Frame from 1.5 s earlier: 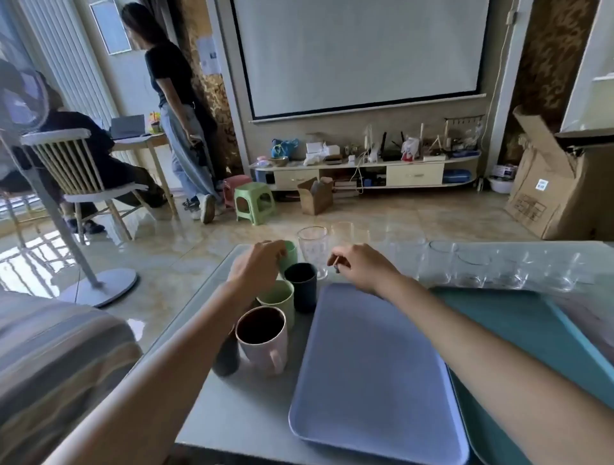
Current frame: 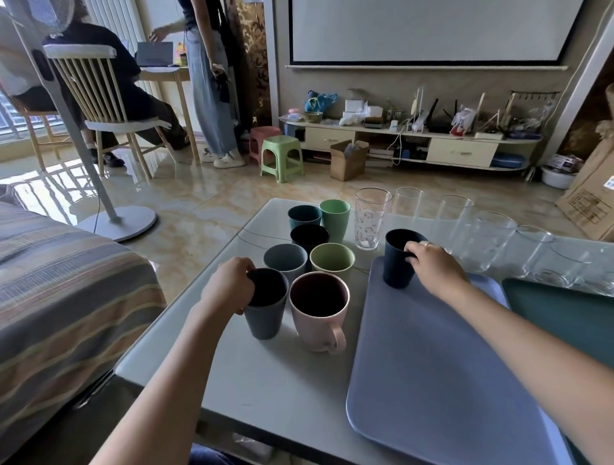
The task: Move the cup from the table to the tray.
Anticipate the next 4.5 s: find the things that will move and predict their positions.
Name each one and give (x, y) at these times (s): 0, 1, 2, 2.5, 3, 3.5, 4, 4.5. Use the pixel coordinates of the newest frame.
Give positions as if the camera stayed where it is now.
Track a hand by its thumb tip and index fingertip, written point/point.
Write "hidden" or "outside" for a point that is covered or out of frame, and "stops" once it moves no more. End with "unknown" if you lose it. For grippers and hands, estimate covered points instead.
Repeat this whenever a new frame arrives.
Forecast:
navy blue cup: (401, 257) (404, 244) stops
dark gray cup: (265, 303) (293, 238) (398, 283) (406, 275) stops
light blue-gray cup: (286, 261) (286, 261) (285, 272) (294, 241) (382, 261) (419, 346) (423, 355) (423, 355)
left hand: (237, 278)/(253, 273) (256, 228)/(267, 212) (273, 267)/(276, 270) (281, 226)/(282, 233) (356, 255)/(358, 241) (300, 298)/(304, 299) (278, 263)/(289, 268) (306, 250)/(308, 248)
right hand: (410, 256)/(409, 253) (286, 278)/(300, 204) (384, 299)/(408, 269) (441, 305)/(437, 272) (345, 281)/(380, 234) (393, 360)/(413, 318) (426, 357)/(423, 297) (410, 346)/(415, 295)

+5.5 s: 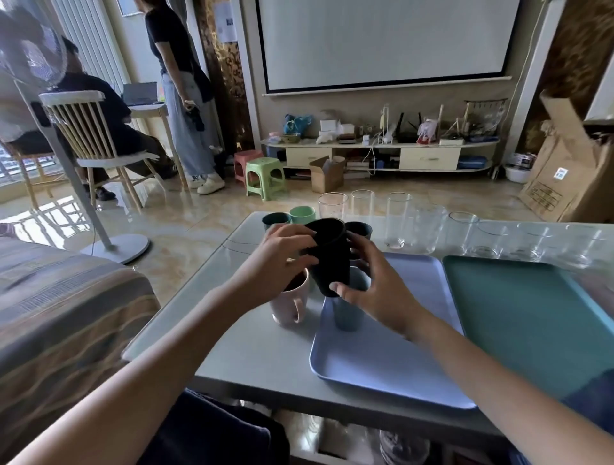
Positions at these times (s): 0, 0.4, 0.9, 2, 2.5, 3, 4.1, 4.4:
black cup: (329, 256) (354, 283) (351, 339) (347, 331) stops
mint green cup: (302, 215) (302, 215) (302, 215) (302, 215) (298, 222) (298, 224) (400, 232) (390, 248)
teal cup: (275, 221) (275, 221) (275, 221) (275, 221) (275, 221) (275, 221) (373, 202) (382, 208)
left hand: (313, 258)/(316, 245) (347, 271)/(353, 254) (318, 327)/(322, 323) (242, 304)/(248, 310) (267, 284)/(257, 266) (275, 243)/(274, 215) (365, 207)/(364, 200) (375, 215)/(377, 207)
right hand: (331, 285)/(344, 233) (343, 303)/(362, 259) (347, 364)/(359, 321) (381, 253)/(366, 248) (306, 211)/(296, 206) (311, 215)/(305, 216) (419, 234)/(413, 238) (404, 237)/(395, 239)

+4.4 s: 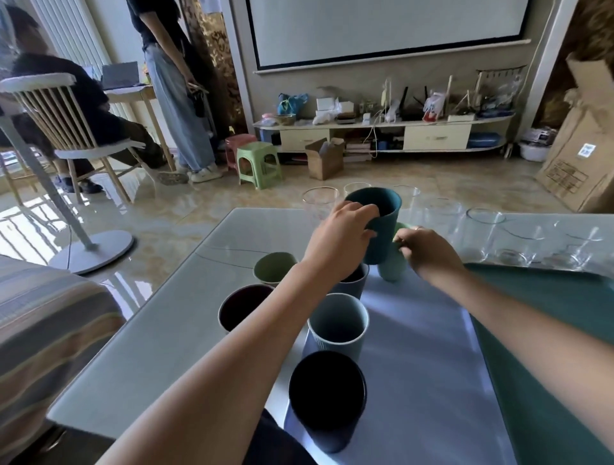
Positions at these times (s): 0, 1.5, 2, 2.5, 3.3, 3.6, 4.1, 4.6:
mint green cup: (392, 261) (400, 250) stops
teal cup: (378, 224) (399, 295) (407, 311) stops
olive green cup: (273, 268) (281, 282) (291, 243) (394, 247) (413, 373) (401, 372) (428, 443) (428, 443)
pink mug: (242, 307) (242, 307) (242, 307) (242, 307) (253, 330) (260, 331) (251, 262) (366, 239)
left hand: (370, 225)/(373, 213) (263, 268)/(254, 272) (259, 234)/(271, 241) (335, 207)/(345, 200) (246, 296)/(234, 299) (234, 308)/(233, 322) (212, 252)/(215, 265) (319, 212)/(325, 230)
right hand: (410, 247)/(399, 249) (391, 310)/(402, 267) (427, 286)/(431, 226) (375, 282)/(396, 207) (407, 382)/(402, 310) (403, 381)/(398, 312) (426, 313)/(423, 272) (442, 267)/(426, 275)

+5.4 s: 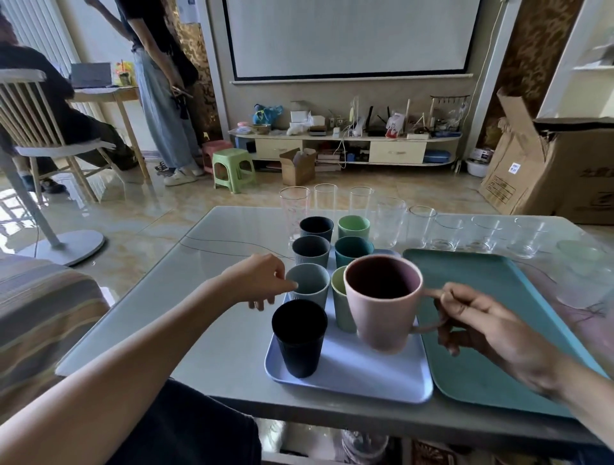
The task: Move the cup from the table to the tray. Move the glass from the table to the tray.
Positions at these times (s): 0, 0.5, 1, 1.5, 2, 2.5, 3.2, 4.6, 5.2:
pink mug: (383, 301) (356, 341) (320, 325) stops
lavender tray: (350, 337) (350, 337) (351, 319) (340, 315) (313, 305) stops
pink-tinted patterned glass: (295, 211) (295, 211) (295, 211) (295, 211) (295, 211) (295, 211) (292, 186) (345, 227) (348, 227)
left hand: (295, 284)/(279, 290) (295, 301)/(281, 296) (260, 289)/(249, 302) (259, 332)/(260, 337) (232, 327)/(237, 339) (255, 285)/(255, 274) (260, 276)/(258, 261) (261, 283)/(256, 266) (261, 277)/(257, 263)
right hand: (448, 306)/(444, 318) (398, 362)/(404, 369) (412, 368)/(447, 387) (407, 369)/(429, 382) (381, 355)/(397, 373) (324, 207)/(321, 203) (303, 184)/(297, 187) (343, 219)/(341, 213) (316, 200)/(321, 197)

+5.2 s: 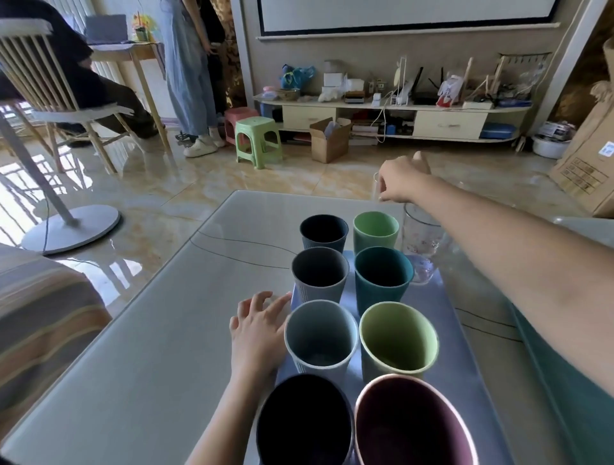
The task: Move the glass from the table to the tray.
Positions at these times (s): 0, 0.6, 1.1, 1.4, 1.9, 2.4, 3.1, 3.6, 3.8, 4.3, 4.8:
slim clear glass: (386, 192) (406, 127) (531, 230) (473, 276) (447, 281) (450, 276) stops
tall clear glass: (479, 211) (479, 211) (479, 211) (479, 211) (479, 211) (479, 211) (445, 199) (450, 183) (466, 163) outside (571, 370)
left hand: (296, 311)/(290, 286) (295, 319)/(290, 289) (299, 365)/(276, 314) (297, 358)/(284, 319) (295, 354)/(283, 319) (292, 339)/(275, 309) (299, 346)/(275, 300) (296, 339)/(277, 300) (298, 340)/(276, 299) (281, 372)/(273, 331) (261, 413)/(269, 374)
right hand: (376, 196)/(383, 190) (423, 112)/(429, 108) (577, 217)/(576, 213) (492, 270)/(490, 272) (456, 270)/(459, 271) (536, 209)/(497, 202) (453, 197)/(441, 200) (467, 172)/(457, 177) (486, 144)/(476, 148) outside (582, 315)/(552, 319)

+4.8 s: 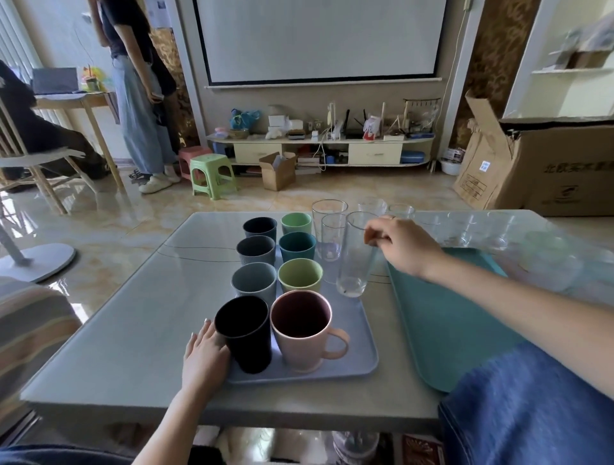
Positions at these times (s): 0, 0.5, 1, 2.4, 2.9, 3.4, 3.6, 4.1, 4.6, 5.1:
lavender tray: (299, 307) (299, 307) (299, 307) (299, 307) (299, 307) (299, 307) (299, 307) (300, 301) (297, 287) (298, 288)
tall clear glass: (357, 254) (341, 270) (347, 263) stops
wide textured clear glass: (372, 208) (372, 208) (372, 208) (411, 256) (365, 313) (353, 313) stops
left hand: (221, 341)/(225, 321) (222, 342)/(224, 315) (221, 337)/(221, 319) (230, 324)/(220, 306) (228, 352)/(228, 332) (225, 349)/(224, 326) (225, 349)/(227, 332) (231, 340)/(227, 333) (221, 318)/(226, 315) (235, 334)/(235, 348)
right hand: (377, 238)/(365, 243) (358, 255)/(350, 262) (360, 257)/(341, 235) (435, 249)/(424, 253) (393, 305)/(378, 308) (385, 317)/(360, 285) (403, 320)/(398, 313) (371, 341)/(371, 344) (360, 331)/(359, 332) (411, 306)/(400, 314)

